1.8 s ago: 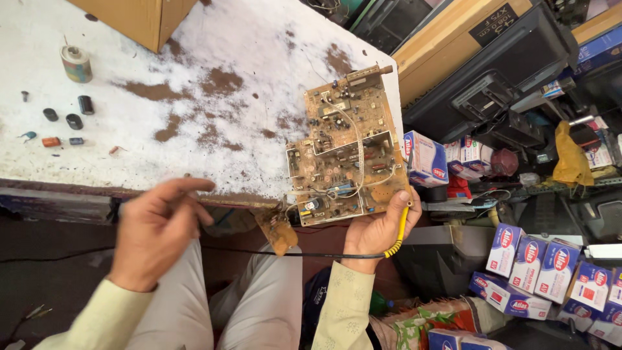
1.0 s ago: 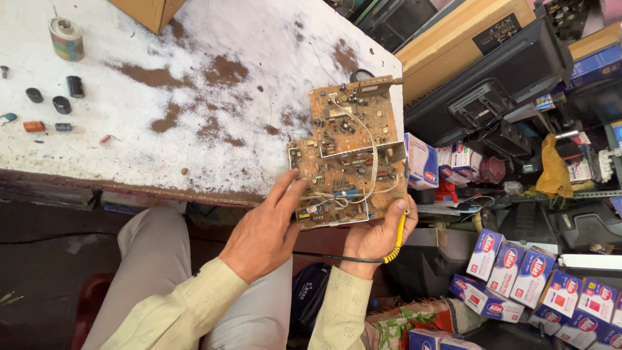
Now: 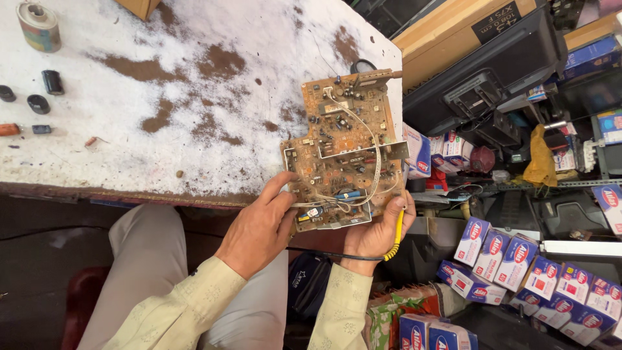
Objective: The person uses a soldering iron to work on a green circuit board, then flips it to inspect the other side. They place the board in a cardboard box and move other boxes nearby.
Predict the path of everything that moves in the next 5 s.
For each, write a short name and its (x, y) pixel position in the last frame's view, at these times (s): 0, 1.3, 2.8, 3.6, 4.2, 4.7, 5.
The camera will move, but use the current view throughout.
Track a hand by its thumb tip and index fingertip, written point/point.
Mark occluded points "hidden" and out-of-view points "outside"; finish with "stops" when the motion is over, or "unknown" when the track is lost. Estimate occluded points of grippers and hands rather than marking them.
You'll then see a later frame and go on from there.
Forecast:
large brown circuit board: (348, 156) (340, 155) (337, 156) (340, 160) (291, 145) (284, 145) (284, 145)
yellow soldering iron: (400, 222) (398, 216) (396, 217) (394, 222) (343, 203) (344, 249) (179, 216)
small wired circuit board: hidden hidden (244, 171) (200, 122) stops
left hand: (293, 215)/(289, 208) (290, 217)/(284, 211) (291, 202)/(294, 186) (281, 221)/(278, 178) (270, 200)/(258, 140) (282, 261)/(272, 215) (163, 201)/(161, 178)
right hand: (402, 203)/(403, 193) (398, 199)/(401, 189) (390, 199)/(392, 189) (387, 203)/(392, 195) (306, 188)/(319, 185) (284, 226)/(301, 197) (221, 216)/(209, 202)

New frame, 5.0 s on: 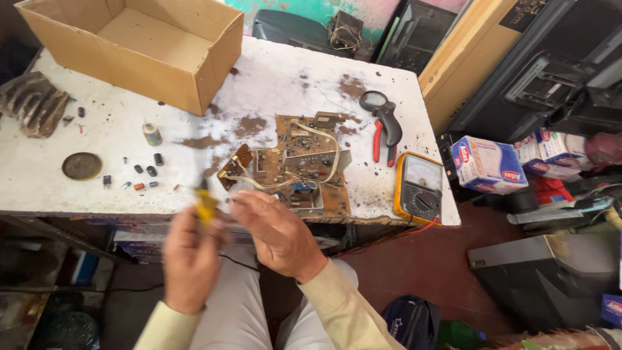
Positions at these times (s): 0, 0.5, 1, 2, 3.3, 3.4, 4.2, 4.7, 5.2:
large brown circuit board: (301, 167) (301, 167) (301, 167) (282, 179) (281, 159) stops
yellow soldering iron: (204, 204) outside (37, 167) (19, 163) stops
left hand: (219, 220)/(216, 205) (4, 186)/outside (33, 192)/(34, 188) (245, 193)/(217, 167) (284, 179)/(283, 175) stops
right hand: (253, 222)/(234, 205) (363, 187)/(365, 183) (367, 179)/(370, 170) (320, 194)/(311, 186) (298, 174)/(293, 174) stops

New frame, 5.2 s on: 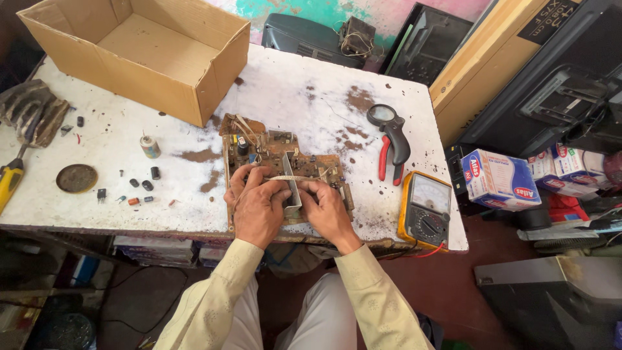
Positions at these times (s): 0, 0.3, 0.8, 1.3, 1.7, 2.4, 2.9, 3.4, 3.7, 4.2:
left hand: (284, 194)/(285, 191) (285, 194)/(286, 189) (285, 193)/(283, 189) (286, 192)/(284, 190) (286, 193)/(284, 191) (286, 194)/(285, 190) (287, 194)/(285, 191) (278, 195)/(275, 192) (260, 213)/(259, 214) (229, 224)/(233, 225)
right hand: (300, 192)/(292, 188) (298, 192)/(294, 192) (297, 193)/(294, 194) (298, 194)/(293, 188) (300, 193)/(296, 193) (301, 194)/(296, 189) (304, 189)/(299, 190) (317, 196)/(315, 191) (284, 217)/(285, 209) (227, 230)/(228, 223)

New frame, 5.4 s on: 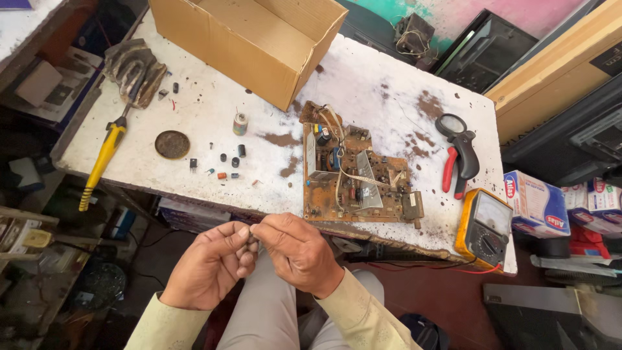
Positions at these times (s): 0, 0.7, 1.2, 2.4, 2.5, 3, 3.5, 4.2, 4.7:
small metal screw: (251, 234) (230, 208) hidden (204, 151) (204, 151) (204, 151) (204, 151) hidden hidden
small black transistor: hidden hidden hidden (351, 191) (352, 189) (323, 204) (406, 255) (414, 243) (420, 235)
left hand: (239, 228)/(248, 236) (228, 213)/(229, 208) (202, 158)/(210, 149) (351, 199)/(349, 189) (352, 199)/(350, 186) (328, 207)/(324, 197) (404, 263)/(401, 254) (418, 251)/(417, 246) (358, 305)/(361, 297)
right hand: (267, 237)/(256, 227) (272, 221)/(275, 242) (423, 261)/(407, 280) (417, 289)/(403, 308) (418, 291)/(404, 309) (445, 289)/(443, 291) (434, 273)/(440, 274) (427, 264)/(430, 260) (440, 262)/(445, 261)

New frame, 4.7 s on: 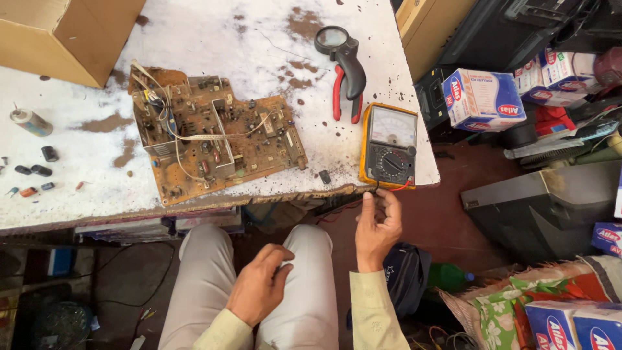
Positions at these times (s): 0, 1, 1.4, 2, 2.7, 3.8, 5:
black multimeter probe: hidden hidden (399, 296) (289, 191) (308, 188) (310, 184) (309, 180)
red multimeter probe: hidden hidden hidden hidden (421, 308) (356, 195) (358, 192)
left hand: (288, 268)/(289, 258) (350, 271)/(353, 238) (351, 275)/(366, 250) (305, 191)/(305, 185) (303, 191)/(322, 183) (307, 187)/(324, 181) (307, 185)/(324, 183)
right hand: (368, 195)/(375, 192) (389, 312)/(398, 317) (387, 283)/(395, 275) (352, 215)/(348, 215) (423, 287)/(425, 285) (347, 190)/(344, 188) (349, 188)/(346, 187)

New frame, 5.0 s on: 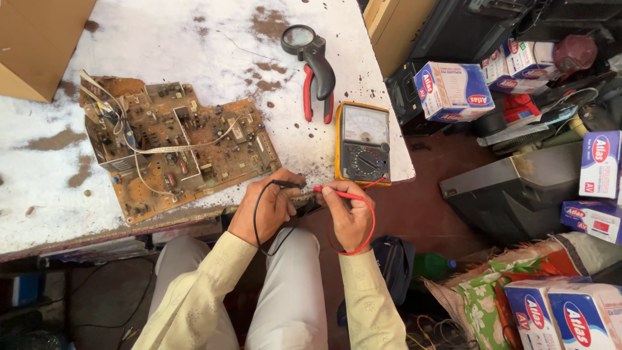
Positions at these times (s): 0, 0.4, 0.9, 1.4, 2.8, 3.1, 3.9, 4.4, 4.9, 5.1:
left hand: (283, 189)/(301, 186) (283, 190)/(300, 186) (298, 186)/(302, 183) (297, 186)/(300, 182) (294, 188)/(300, 185) (290, 189)/(300, 183) (283, 191)/(298, 185) (283, 189)/(299, 183) stops

